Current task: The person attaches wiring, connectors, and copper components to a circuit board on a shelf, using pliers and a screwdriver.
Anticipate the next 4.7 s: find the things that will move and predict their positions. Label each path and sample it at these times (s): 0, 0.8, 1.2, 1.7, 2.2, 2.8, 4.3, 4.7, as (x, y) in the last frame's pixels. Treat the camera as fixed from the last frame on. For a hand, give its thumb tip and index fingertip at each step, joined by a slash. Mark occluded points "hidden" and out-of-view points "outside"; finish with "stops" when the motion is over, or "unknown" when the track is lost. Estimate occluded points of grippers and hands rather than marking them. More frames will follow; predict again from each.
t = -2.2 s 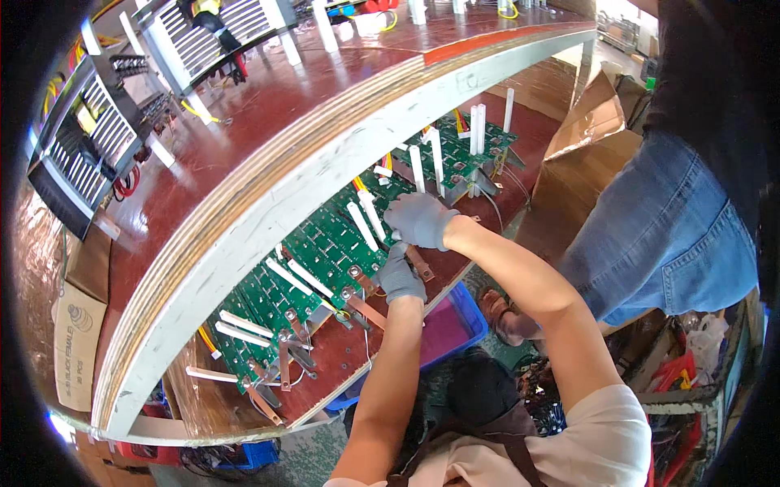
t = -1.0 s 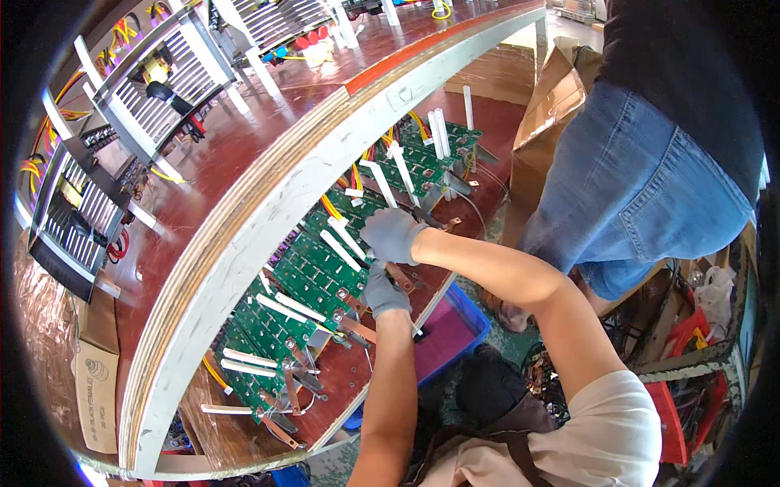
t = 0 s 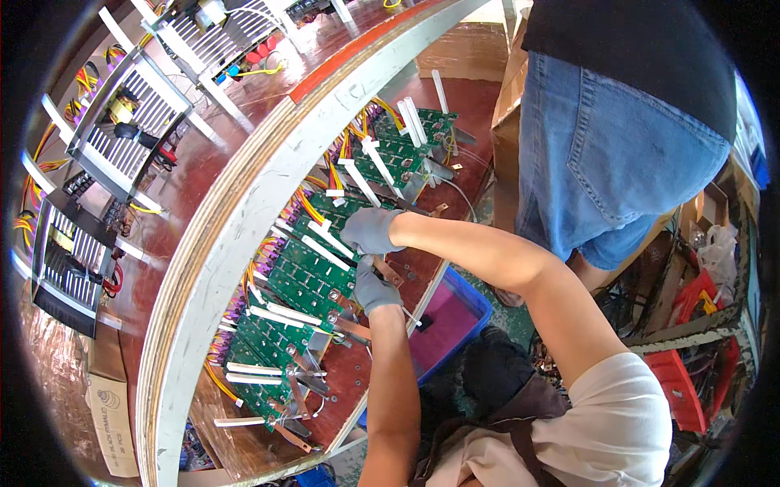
left hand: (366, 257)/(369, 256) (362, 254)/(366, 260) (367, 248)/(364, 248) (373, 240)/(372, 246) (370, 248)/(367, 250) (375, 244)/(368, 250) (446, 366)/(453, 360) (449, 378)/(456, 372)
right hand: (363, 248)/(362, 240) (366, 249)/(364, 241) (368, 242)/(368, 228) (361, 240)/(357, 225) (350, 237)/(351, 222) (362, 236)/(357, 222) (439, 272)/(419, 252) (443, 267)/(420, 246)

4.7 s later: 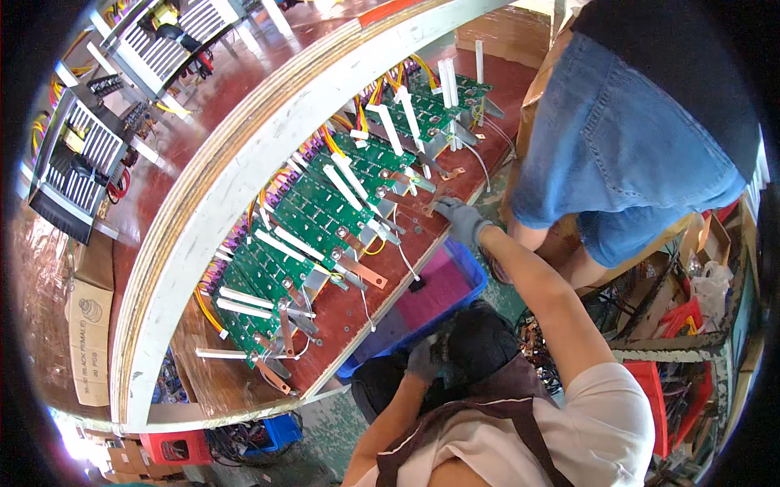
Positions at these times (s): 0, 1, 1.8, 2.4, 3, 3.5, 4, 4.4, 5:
green circuit board assembly with white posts: (262, 282) (262, 291) (254, 297) stops
green circuit board assembly with white posts: (322, 213) (322, 214) (308, 231) stops
green circuit board assembly with white posts: (374, 164) (374, 164) (374, 164) (374, 164) (363, 173) (359, 173) (361, 180) stops
left hand: (436, 340)/(443, 335) (256, 362)/(264, 347) (243, 366)/(245, 354) (306, 378)/(310, 364) (374, 360)/(365, 355) (376, 356)/(369, 353) (370, 358)/(363, 355) (345, 349)/(328, 330) (340, 361)/(339, 355)
right hand: (451, 228)/(432, 203) (375, 222)/(365, 223) (336, 245)/(343, 229) (414, 193)/(419, 178) (387, 187)/(391, 191) (360, 198)/(363, 191) (403, 253)/(398, 255) (441, 244)/(429, 220) (432, 245)/(430, 241)

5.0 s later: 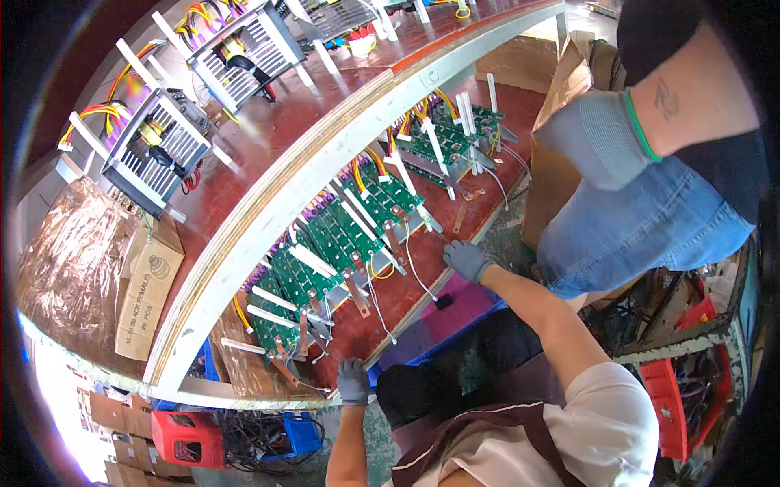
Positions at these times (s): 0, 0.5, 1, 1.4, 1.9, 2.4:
left hand: (363, 367)/(363, 361) (444, 273)/(442, 266) (447, 270)/(442, 255) (295, 325)/(286, 319) (150, 272)/(151, 257) (136, 250)/(137, 245)
right hand: (453, 261)/(451, 258) (461, 259)/(457, 254) (460, 260)/(450, 246) (460, 275)/(457, 249) (445, 370)/(441, 364) (443, 369)/(439, 364)

